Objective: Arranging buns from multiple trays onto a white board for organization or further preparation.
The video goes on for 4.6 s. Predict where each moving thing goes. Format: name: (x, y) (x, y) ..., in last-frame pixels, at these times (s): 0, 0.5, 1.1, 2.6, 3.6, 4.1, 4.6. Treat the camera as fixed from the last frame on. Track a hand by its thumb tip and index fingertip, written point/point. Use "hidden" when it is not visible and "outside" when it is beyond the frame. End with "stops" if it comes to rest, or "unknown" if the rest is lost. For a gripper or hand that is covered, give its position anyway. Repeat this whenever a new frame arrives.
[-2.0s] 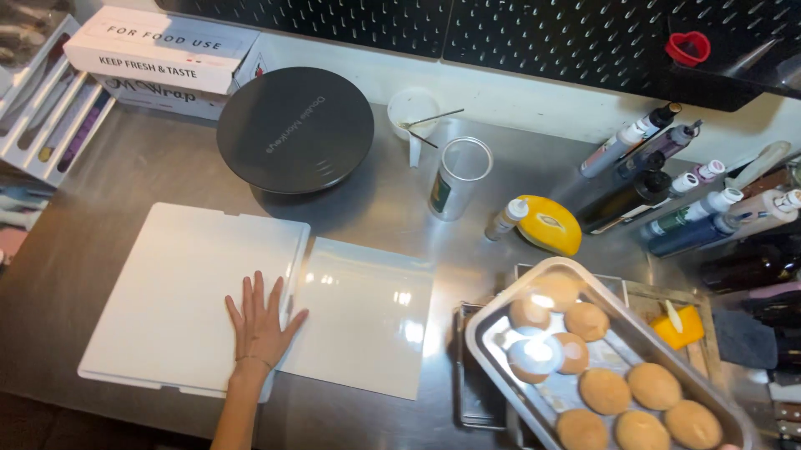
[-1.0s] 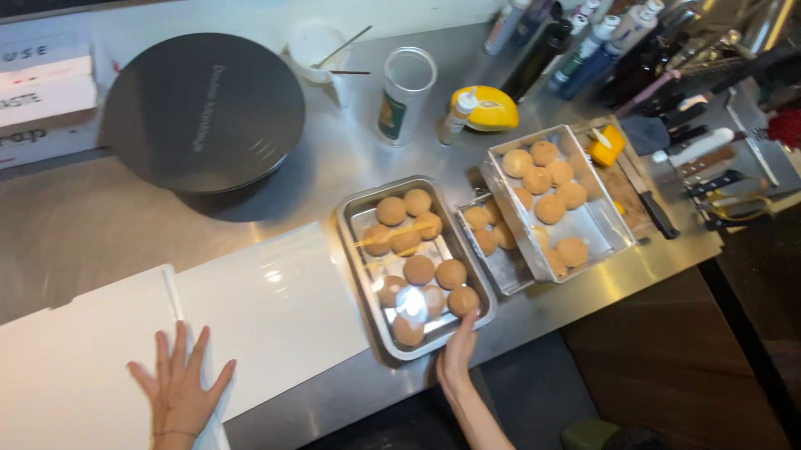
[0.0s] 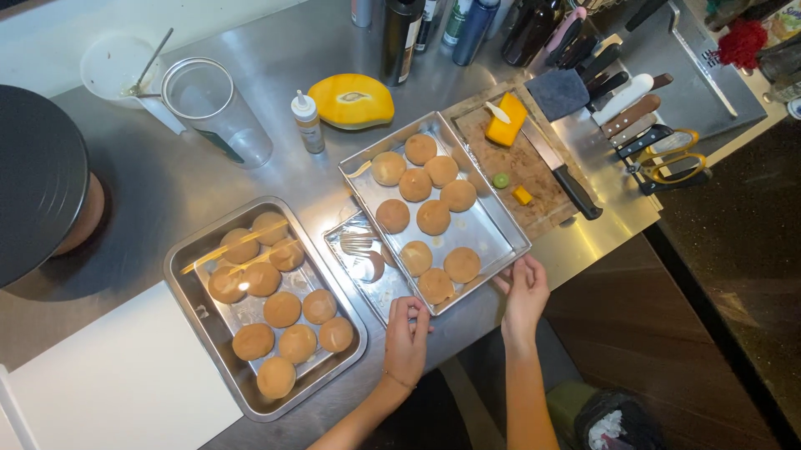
rectangular metal pan: (434, 212) (434, 212) (434, 212) (474, 314) (449, 314) stops
rectangular metal pan: (372, 265) (372, 265) (372, 265) (407, 205) (388, 205) (387, 196) (387, 196)
clear plastic wrap: (434, 212) (441, 205) (440, 163) (521, 286) stops
clear plastic wrap: (369, 260) (369, 260) (369, 260) (396, 199) (384, 202) (382, 204) (501, 118)
round golden bun: (433, 217) (433, 217) (433, 217) (465, 318) (447, 307) stops
round golden bun: (392, 216) (392, 216) (392, 216) (460, 275) (452, 272) stops
left hand: (424, 307)/(423, 306) (445, 292)/(440, 292) (399, 264)/(382, 253) (403, 250)/(381, 213) (326, 264)/(325, 271) (328, 241)/(338, 245) (461, 82)/(454, 80)
right hand: (522, 262)/(517, 255) (558, 232)/(551, 234) (569, 150)/(555, 152) (510, 352)/(513, 348) (430, 250)/(449, 216) (362, 272)/(366, 252) (515, 135)/(510, 146)

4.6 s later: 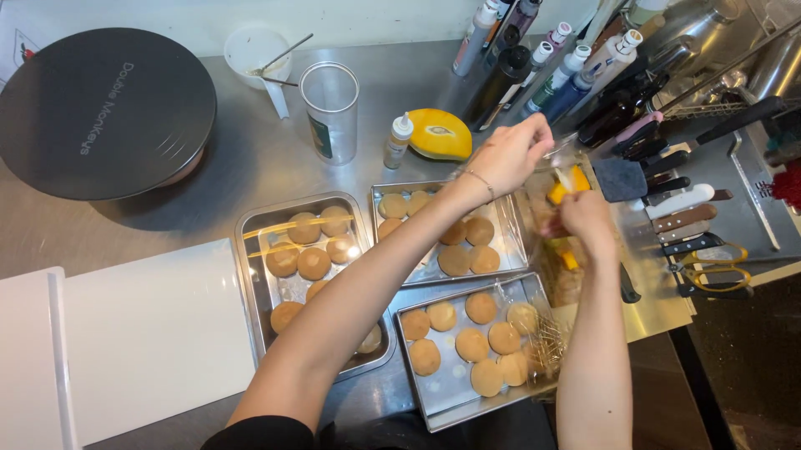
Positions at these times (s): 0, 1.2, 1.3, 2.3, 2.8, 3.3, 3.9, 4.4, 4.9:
clear plastic wrap: (307, 275) (313, 296) (314, 295) (212, 147) stops
large white notched board: (31, 365) (31, 365) (31, 365) (31, 365) (31, 365) (31, 365) outside outside outside
round golden bun: (334, 221) (334, 221) (334, 221) (334, 221) (333, 209) (327, 204) (326, 214) (140, 341) (121, 356)
left hand: (545, 143)/(538, 140) (267, 410)/(266, 414) (268, 411)/(267, 415) (77, 150)/(70, 141) outside outside (56, 425)/(9, 413) (81, 381)/(81, 348) (118, 376)/(84, 337)
right hand: (569, 199)/(561, 208) (393, 362)/(385, 351) (396, 362)/(386, 353) (354, 256)/(340, 238) (356, 219)/(316, 195) (339, 209)/(311, 193) (316, 242)/(316, 200) (103, 337)/(145, 339) (202, 380)/(202, 381)

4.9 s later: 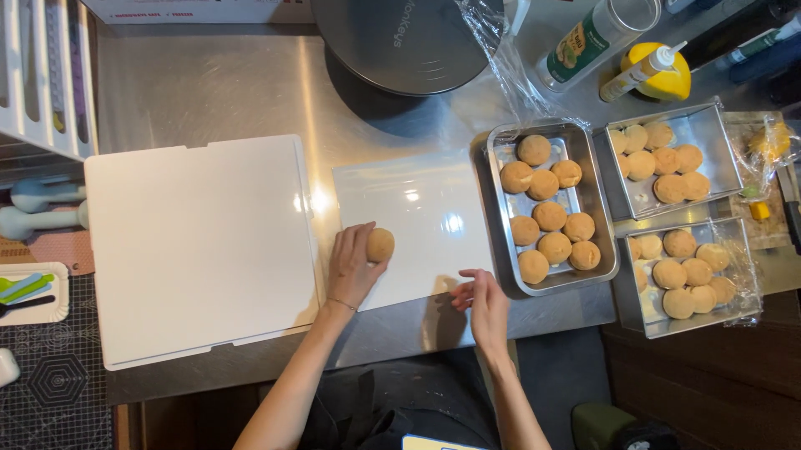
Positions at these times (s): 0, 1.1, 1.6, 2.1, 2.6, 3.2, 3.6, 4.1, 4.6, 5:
round golden bun: (379, 245) (366, 251) (366, 251) (366, 251) (373, 246) (368, 245) (371, 246) (363, 245) (371, 245) (371, 245)
round golden bun: (542, 184) (542, 184) (548, 181) (559, 175) (407, 240) (401, 239) stops
left hand: (389, 261)/(370, 221) (353, 280)/(337, 264) (342, 279)/(329, 261) (352, 270)/(334, 250) (381, 260)/(370, 224) (379, 262)/(360, 220) (380, 261)/(362, 221) (383, 264)/(358, 223) (350, 253)/(334, 231) (340, 253)/(330, 231)
right hand: (480, 271)/(460, 275) (543, 229)/(556, 201) (536, 196)/(552, 164) (540, 194)/(566, 166) (408, 258)/(410, 224) (403, 260)/(410, 222) (404, 259)/(409, 221) (433, 262)/(443, 223) (522, 275)/(527, 242) (527, 265)/(531, 242)

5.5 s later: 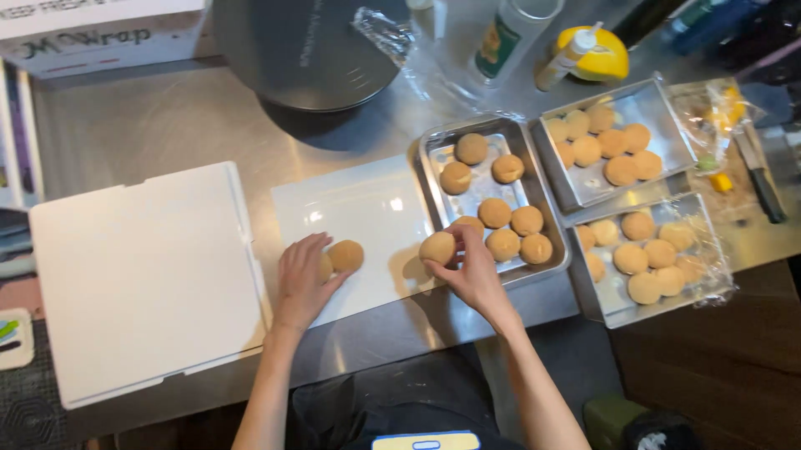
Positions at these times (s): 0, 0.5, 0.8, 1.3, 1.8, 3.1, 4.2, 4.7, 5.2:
round golden bun: (437, 249) (377, 243) (376, 245) (385, 245) (385, 245) (385, 245) (375, 240) stops
round golden bun: (630, 257) (630, 257) (630, 257) (630, 257) (630, 257) (621, 251) (401, 232) stops
left hand: (348, 273)/(328, 237) (356, 271)/(343, 235) (355, 272)/(342, 233) (397, 283)/(389, 242) (417, 272)/(413, 251) (392, 275)/(388, 265) (386, 260)/(373, 217) stops
right hand: (426, 263)/(445, 232) (378, 267)/(390, 227) (375, 267)/(384, 231) (433, 282)/(439, 255) (680, 282)/(697, 273) (606, 251)/(639, 250) (410, 251)/(393, 213) (400, 249)/(408, 212) (411, 251)/(392, 202)

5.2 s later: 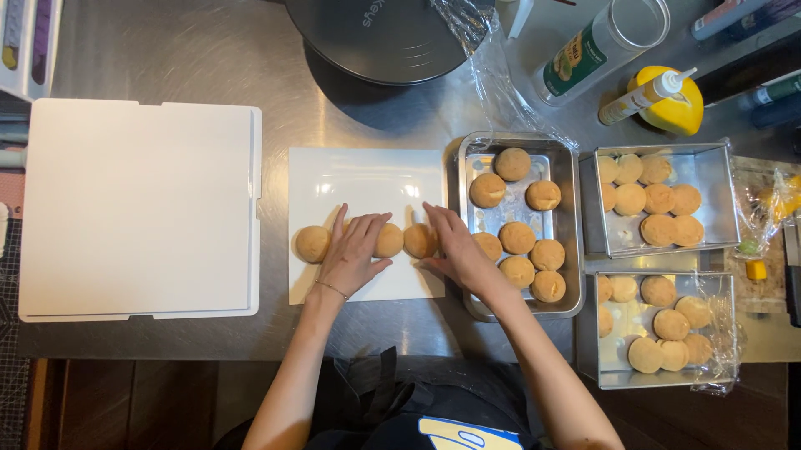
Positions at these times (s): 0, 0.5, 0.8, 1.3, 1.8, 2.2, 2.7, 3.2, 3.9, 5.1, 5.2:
round golden bun: (313, 244) (313, 244) (316, 247) (312, 246) (312, 246) (335, 238) (334, 252) (329, 246) (331, 248) (319, 243) (319, 243)
round golden bun: (658, 290) (658, 290) (658, 290) (658, 290) (658, 290) (658, 290) (658, 290) (658, 290) (665, 283) (352, 208) (350, 207)
left hand: (391, 263)/(391, 214) (389, 268)/(378, 208) (332, 268)/(305, 223) (390, 273)/(385, 224) (407, 270)/(396, 220) (373, 249)/(361, 222) (366, 249)/(352, 219) (352, 247)/(339, 223) (331, 246)/(324, 228) (329, 204)/(327, 193) (328, 204)/(327, 193)
right hand: (424, 262)/(418, 207) (427, 258)/(416, 216) (421, 264)/(417, 216) (422, 267)/(433, 218) (638, 327)/(658, 315) (599, 334)/(620, 308) (602, 332)/(621, 303) (632, 325)/(653, 301) (652, 296)/(688, 272) (367, 199)/(367, 190) (370, 204)/(368, 196)

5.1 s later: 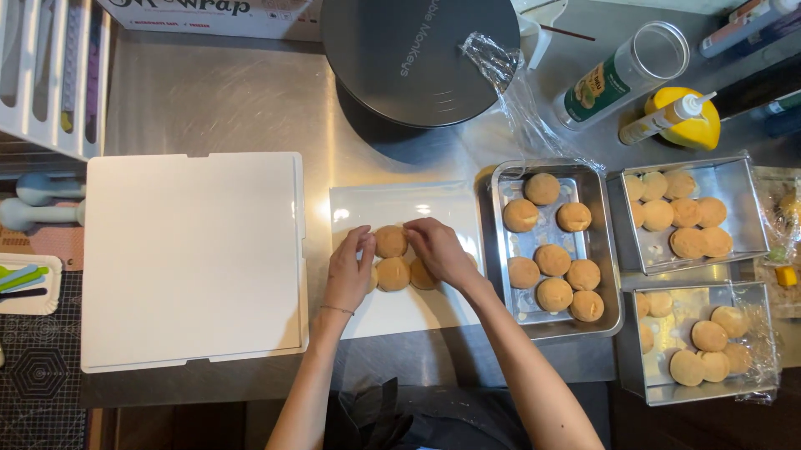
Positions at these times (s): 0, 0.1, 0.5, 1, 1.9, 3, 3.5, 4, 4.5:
round golden bun: (583, 275) (583, 275) (583, 275) (570, 272) (433, 226) (412, 242) stops
round golden bun: (552, 260) (552, 260) (552, 260) (552, 260) (552, 260) (552, 260) (545, 259) (496, 235) (447, 234)
left hand: (373, 240)/(369, 229) (373, 240)/(370, 229) (401, 267)/(394, 243) (413, 265)/(400, 237) (378, 238)/(374, 227) (386, 247)/(375, 234) (369, 272)/(366, 255) (380, 258)/(376, 240) (365, 258)/(362, 240)
right hand: (408, 233)/(405, 224) (411, 237)/(407, 230) (443, 258)/(440, 240) (592, 288)/(600, 263) (427, 234)/(453, 214) (453, 254)/(457, 238) (543, 279)/(550, 241) (498, 253)/(510, 215) (462, 236)/(448, 215)

